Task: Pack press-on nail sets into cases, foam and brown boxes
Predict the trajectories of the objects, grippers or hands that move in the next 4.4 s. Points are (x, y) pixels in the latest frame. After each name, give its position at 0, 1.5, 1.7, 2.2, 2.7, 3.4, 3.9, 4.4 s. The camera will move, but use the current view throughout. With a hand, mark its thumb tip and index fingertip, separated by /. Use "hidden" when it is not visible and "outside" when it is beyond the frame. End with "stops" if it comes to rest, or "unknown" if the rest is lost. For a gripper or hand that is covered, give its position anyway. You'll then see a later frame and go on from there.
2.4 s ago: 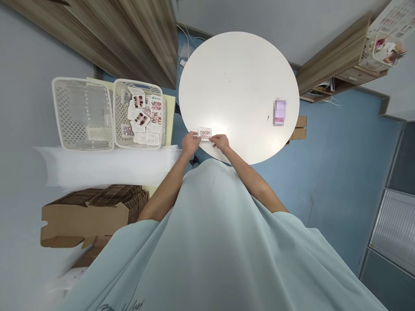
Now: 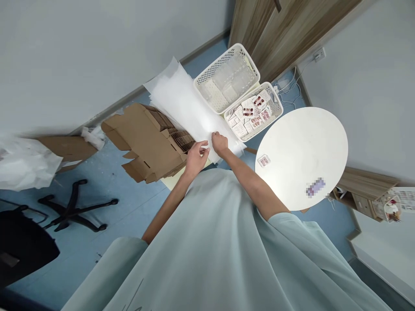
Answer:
small clear case of press-on nails: (263, 161) (263, 161) (263, 161) (263, 161) (264, 162) (266, 163) (272, 178) (271, 178)
white foam wrapping sheet: (191, 110) (294, 173) (299, 181) (297, 172) (287, 164) (283, 167) (284, 168) (286, 170)
left hand: (208, 148)/(210, 143) (301, 176)/(295, 158) (312, 185)/(307, 171) (298, 181)/(296, 160) (280, 163)/(279, 155) (260, 166)/(267, 159) (267, 180)/(273, 176) (266, 181)/(272, 176)
right hand: (216, 140)/(212, 139) (311, 198)/(304, 196) (309, 203)/(303, 201) (304, 192)/(295, 191) (292, 180)/(288, 182) (286, 183)/(286, 184) (279, 191)/(277, 192) (279, 192)/(276, 193)

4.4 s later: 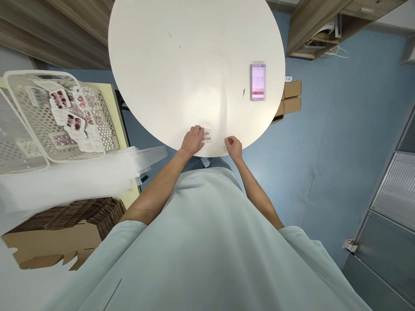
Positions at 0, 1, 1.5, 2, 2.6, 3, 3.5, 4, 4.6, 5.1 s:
white foam wrapping sheet: (209, 108) (196, 104) (197, 107) (196, 105) (195, 104) (198, 103) (196, 104) (194, 101) (190, 94) (198, 115)
left hand: (202, 144)/(206, 131) (195, 137)/(197, 139) (195, 137)/(196, 139) (193, 138)/(197, 135) (198, 143)/(204, 134) (203, 147)/(206, 132) (201, 143)/(204, 133) (196, 129)/(194, 127) (197, 123)/(200, 114) (203, 145)/(202, 131)
right hand: (225, 139)/(225, 141) (196, 143)/(196, 146) (210, 137)/(212, 137) (209, 137)/(211, 136) (208, 135)/(213, 133) (208, 134)/(213, 134) (213, 139)/(205, 131) (205, 125)/(207, 125) (203, 122)/(197, 117) (205, 143)/(201, 132)

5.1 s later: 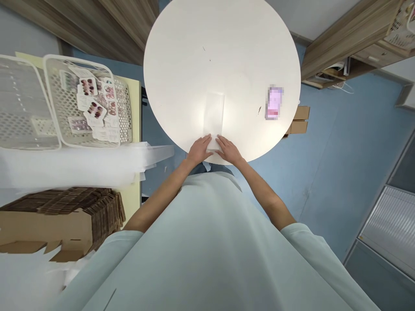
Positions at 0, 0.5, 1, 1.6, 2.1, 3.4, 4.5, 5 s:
white foam wrapping sheet: (214, 123) (213, 119) (215, 118) (212, 133) (211, 127) (206, 133) (170, 123) (170, 123)
left hand: (213, 151)/(214, 138) (208, 138)/(207, 140) (210, 133)/(211, 122) (209, 154)/(212, 139) (209, 138)/(206, 141) (203, 140)/(199, 135) (159, 164)/(161, 157) (129, 200)/(131, 193)
right hand: (215, 150)/(213, 139) (218, 136)/(218, 138) (219, 130)/(218, 124) (217, 152)/(214, 142) (217, 137)/(218, 135) (211, 138)/(214, 138) (191, 145)/(191, 142) (171, 169)/(171, 166)

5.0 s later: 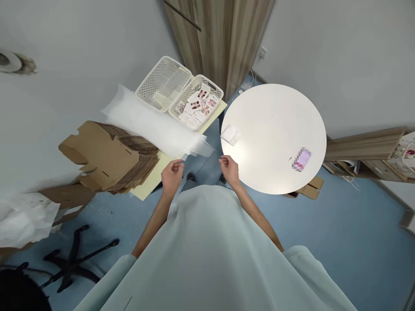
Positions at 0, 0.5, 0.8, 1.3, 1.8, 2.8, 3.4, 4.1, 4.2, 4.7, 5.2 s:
brown cardboard mailer box: (99, 155) (99, 157) (99, 157) (97, 158) (46, 161) (261, 143) (261, 154) stops
left hand: (181, 164)/(182, 161) (129, 174)/(129, 169) (127, 174)/(130, 169) (124, 172)/(133, 170) (53, 176)/(70, 163) (239, 164)/(250, 166) (238, 165)/(247, 161) (236, 160)/(241, 156) (236, 159)/(241, 149) (240, 155)/(244, 153) (237, 154)/(237, 154)
right hand: (220, 160)/(219, 158) (165, 169)/(166, 167) (138, 173)/(138, 172) (141, 177)/(140, 176) (135, 178)/(136, 178) (272, 169)/(272, 177) (271, 169)/(277, 168) (251, 165)/(268, 152) (248, 169)/(266, 154) (251, 168)/(265, 154) (251, 167)/(264, 154)

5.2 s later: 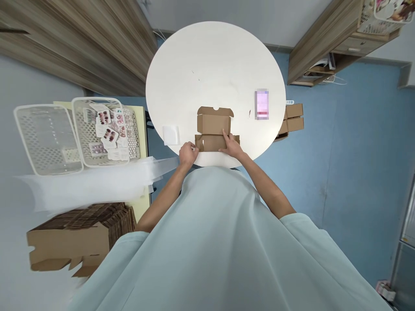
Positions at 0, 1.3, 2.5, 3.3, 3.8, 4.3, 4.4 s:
white foam wrapping sheet: (171, 135) (171, 135) (171, 135) (171, 136) (193, 145) (215, 146) (216, 145)
left hand: (195, 148)/(196, 148) (203, 148)/(203, 148) (204, 148)/(204, 149) (175, 139)/(164, 134) (188, 147)/(178, 148) (213, 148)/(206, 145) (212, 147)/(208, 143)
right hand: (219, 150)/(222, 128) (238, 146)/(238, 146) (230, 145)/(230, 149) (233, 148)/(235, 154) (216, 147)/(219, 152) (220, 146)/(221, 149) (222, 145)/(221, 147)

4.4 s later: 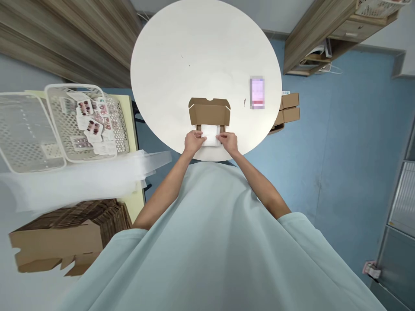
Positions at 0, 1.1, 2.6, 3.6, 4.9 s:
brown cardboard mailer box: (210, 122) (211, 121) (216, 127) (216, 135) (217, 139)
left hand: (206, 138)/(202, 135) (193, 119)/(182, 103) (205, 132)/(202, 117) (205, 147)/(207, 141) unknown
right hand: (217, 136)/(216, 139) (229, 120)/(234, 115) (229, 127)/(227, 122) (228, 149)/(227, 142) (232, 135)/(230, 135)

